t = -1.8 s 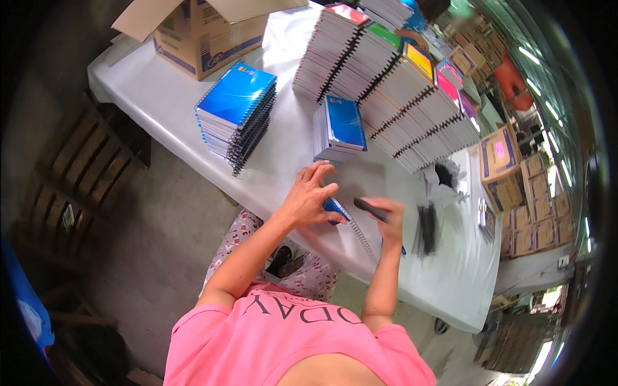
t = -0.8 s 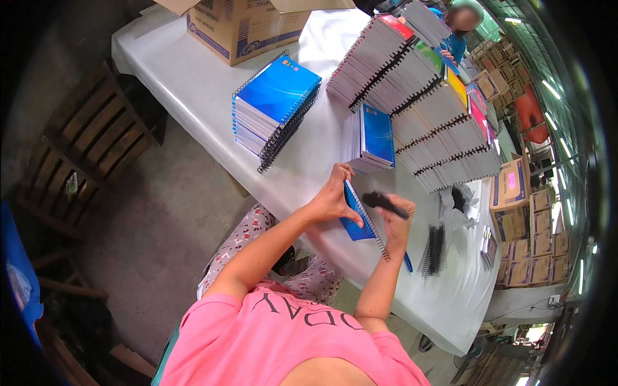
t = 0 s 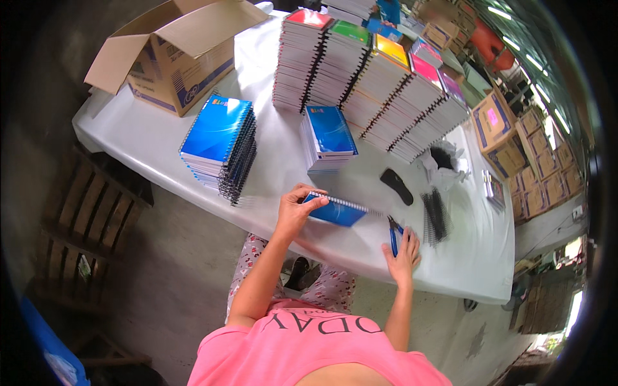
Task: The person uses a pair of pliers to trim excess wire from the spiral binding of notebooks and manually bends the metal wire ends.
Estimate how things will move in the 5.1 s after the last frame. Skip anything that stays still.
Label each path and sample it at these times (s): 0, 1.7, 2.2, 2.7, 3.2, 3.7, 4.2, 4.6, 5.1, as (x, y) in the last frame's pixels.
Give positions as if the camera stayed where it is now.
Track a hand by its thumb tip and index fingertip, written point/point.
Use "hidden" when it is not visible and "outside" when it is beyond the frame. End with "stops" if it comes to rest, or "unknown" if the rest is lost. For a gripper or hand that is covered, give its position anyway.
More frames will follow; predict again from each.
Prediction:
blue notebook: (335, 210) (216, 115) (217, 128) stops
blue notebook: (330, 129) (330, 129) (330, 129) (330, 129) (331, 131) (335, 197) (330, 207) (326, 209) (325, 209)
black spiral wire coil: (346, 204) (186, 103) (194, 116) (191, 122) stops
black spiral wire coil: hidden hidden hidden hidden hidden hidden (431, 201) (425, 208) (361, 215)
left hand: (326, 199)/(323, 194) (190, 144)/(179, 129) (179, 134)/(189, 124) (127, 171)/(137, 145) (311, 172)/(304, 147) (342, 202)/(348, 182) (351, 216)/(336, 200) (343, 218)/(333, 204) (345, 220)/(333, 201)
right hand: (388, 244)/(406, 226) (249, 100)/(250, 64) (241, 93)/(238, 89) (310, 107)/(328, 97) (347, 144)/(351, 139) (351, 206)/(352, 192) (426, 210)/(432, 201) (436, 206)/(437, 187) (359, 216)/(357, 207)

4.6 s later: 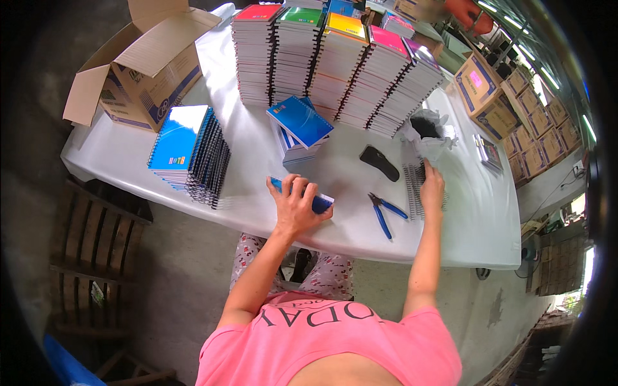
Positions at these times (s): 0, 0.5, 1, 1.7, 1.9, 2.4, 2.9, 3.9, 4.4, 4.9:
black rubber pad: (380, 163) (380, 163) (380, 163) (373, 160) (337, 211) (361, 200) (329, 185) (326, 183) (310, 189) (369, 170)
blue notebook: (309, 198) (306, 199) (308, 198) (304, 201) (301, 205) (308, 207) (307, 202) (311, 204) (316, 208) (312, 201)
black spiral wire coil: (417, 183) (345, 199) (348, 201) (351, 219) (351, 226) (349, 220) (344, 205) (333, 205) (335, 207) (331, 194)
left hand: (329, 204)/(315, 192) (331, 206)/(315, 189) (334, 205)/(318, 184) (330, 214)/(308, 195) (329, 217)/(308, 198) (333, 212)/(311, 192) (329, 208)/(303, 179) (329, 211)/(295, 175) (328, 211)/(297, 177) (305, 182)/(300, 180)
right hand: (428, 180)/(427, 160) (343, 200)/(340, 192) (347, 195)/(342, 183) (385, 176)/(379, 164) (356, 214)/(350, 210) (353, 203)/(345, 195) (349, 198)/(338, 190) (328, 186)/(316, 180) (326, 186)/(313, 177) (374, 213)/(388, 192)

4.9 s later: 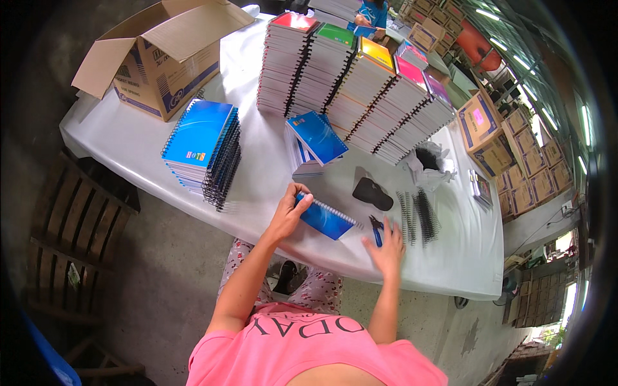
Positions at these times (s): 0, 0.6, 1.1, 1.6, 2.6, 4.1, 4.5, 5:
blue-handled pliers: (377, 230) (390, 234) (359, 242) (351, 237) (342, 243) hidden (390, 240) (390, 240)
blue notebook: (323, 217) (324, 222) (322, 202) (321, 203) (322, 204) (195, 141) (202, 131) (197, 131)
black spiral wire coil: (334, 211) (336, 214) (331, 195) (327, 194) (332, 197) (219, 155) (223, 137) (221, 136)
left hand: (311, 196)/(305, 194) (313, 198)/(310, 198) (322, 205)/(305, 176) (315, 203)/(286, 173) (313, 210)/(293, 185) (161, 154)/(165, 136) (162, 147)/(174, 130) (274, 229)/(249, 202)
right hand: (370, 234)/(385, 215) (380, 242)/(392, 228) (339, 248)/(349, 222) (333, 244)/(341, 219) (329, 245)/(328, 221) (182, 127)/(162, 100) (246, 90)/(248, 79) (333, 151)/(348, 148)

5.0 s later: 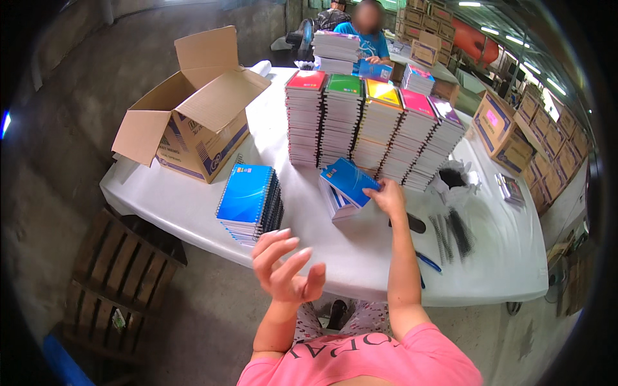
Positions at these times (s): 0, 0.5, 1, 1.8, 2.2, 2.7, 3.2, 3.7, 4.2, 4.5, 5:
black rubber pad: (414, 224) (414, 224) (414, 224) (414, 224) (414, 224) (414, 224) (403, 219) (384, 263) (378, 246) (391, 259) (364, 238)
blue notebook: (351, 181) (359, 241) (359, 254) (355, 256) (354, 256) (357, 254) (359, 257) (354, 258) (355, 257) (358, 258) (364, 255)
black spiral wire coil: hidden hidden (440, 226) (394, 257) (386, 262) (387, 262) (397, 264) (398, 278) (381, 267) (388, 271) (375, 254)
left hand: (321, 263)/(299, 245) (379, 257)/(373, 230) (379, 256)/(363, 247) (374, 260)/(362, 250) (376, 261)/(361, 248) (374, 263)/(359, 246) (375, 264)/(357, 252) (373, 266)/(355, 253) (371, 268)/(353, 250) (371, 263)/(353, 245) (371, 261)/(342, 232)
right hand: (365, 191)/(378, 185) (377, 248)/(383, 241) (438, 233)/(442, 228) (400, 256)/(397, 250) (387, 262)/(380, 257) (387, 258)/(382, 252) (412, 231)/(404, 220) (391, 261)/(381, 252) (380, 256)/(372, 248) (387, 252)/(379, 243) (377, 245)/(367, 236)

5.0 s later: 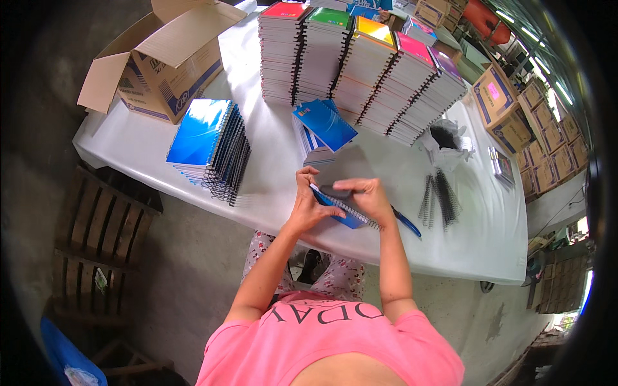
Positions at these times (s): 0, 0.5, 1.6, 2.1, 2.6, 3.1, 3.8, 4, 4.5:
black rubber pad: (337, 191) (380, 174) stops
blue-handled pliers: (406, 222) (406, 222) (348, 234) (380, 225) (410, 223) stops
blue notebook: (337, 209) (339, 211) (340, 189) (334, 187) (346, 205) (219, 118) (203, 130) (198, 131) (198, 131)
blue notebook: (324, 124) (324, 124) (324, 124) (324, 124) (324, 124) (324, 124) (324, 124) (324, 124) (353, 136)
black spiral wire coil: (349, 209) (349, 207) (347, 188) (337, 172) (352, 188) (193, 107) (182, 122) (176, 127) (176, 127)
left hand: (344, 217)/(314, 182) (331, 193)/(320, 188) (330, 204)/(330, 192) (302, 187)/(298, 174) (296, 203)/(295, 188) (170, 176)/(156, 158) (156, 146)/(187, 130) (137, 174)/(156, 145) (287, 246)/(283, 218)
right hand: (351, 200)/(341, 189) (388, 199)/(392, 178) (339, 241)/(340, 215) (372, 231)/(378, 211) (371, 213)/(378, 188) (255, 88)/(261, 72) (233, 88)/(223, 97) (256, 89)/(260, 78) (368, 145)/(377, 147)

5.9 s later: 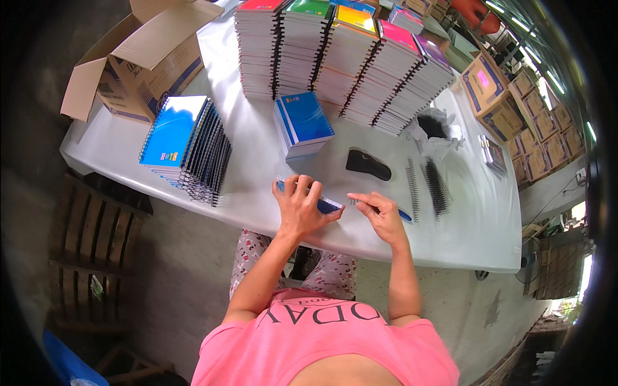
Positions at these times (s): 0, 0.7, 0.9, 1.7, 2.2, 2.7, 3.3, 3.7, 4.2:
black rubber pad: (368, 164) (368, 164) (368, 164) (346, 213) (339, 198) (354, 204) (319, 182) (382, 167) (382, 167)
blue-handled pliers: (404, 215) (404, 215) (404, 215) (404, 215) (404, 215) (404, 215) (404, 215) (383, 219) (335, 218)
blue notebook: (319, 202) (326, 204) (325, 203) (320, 210) (318, 205) (322, 207) (323, 205) (324, 200) (318, 185)
black spiral wire coil: (355, 202) (355, 208) (357, 218) (367, 235) (348, 218) (348, 213) (335, 205) (333, 192) (328, 178)
left hand: (338, 205)/(317, 193) (341, 216)/(320, 187) (340, 215)/(322, 192) (343, 218)/(323, 194) (335, 217)/(310, 193) (332, 213)/(304, 183) (331, 209)/(297, 177) (312, 192)/(308, 188) (311, 198)/(308, 181)
right hand: (359, 206)/(353, 193) (353, 208)/(351, 193) (354, 209)/(348, 198) (355, 206)/(345, 199) (355, 204)/(344, 196) (348, 201)/(335, 193) (344, 186)/(332, 176) (380, 226)/(392, 209) (329, 236)/(328, 211)

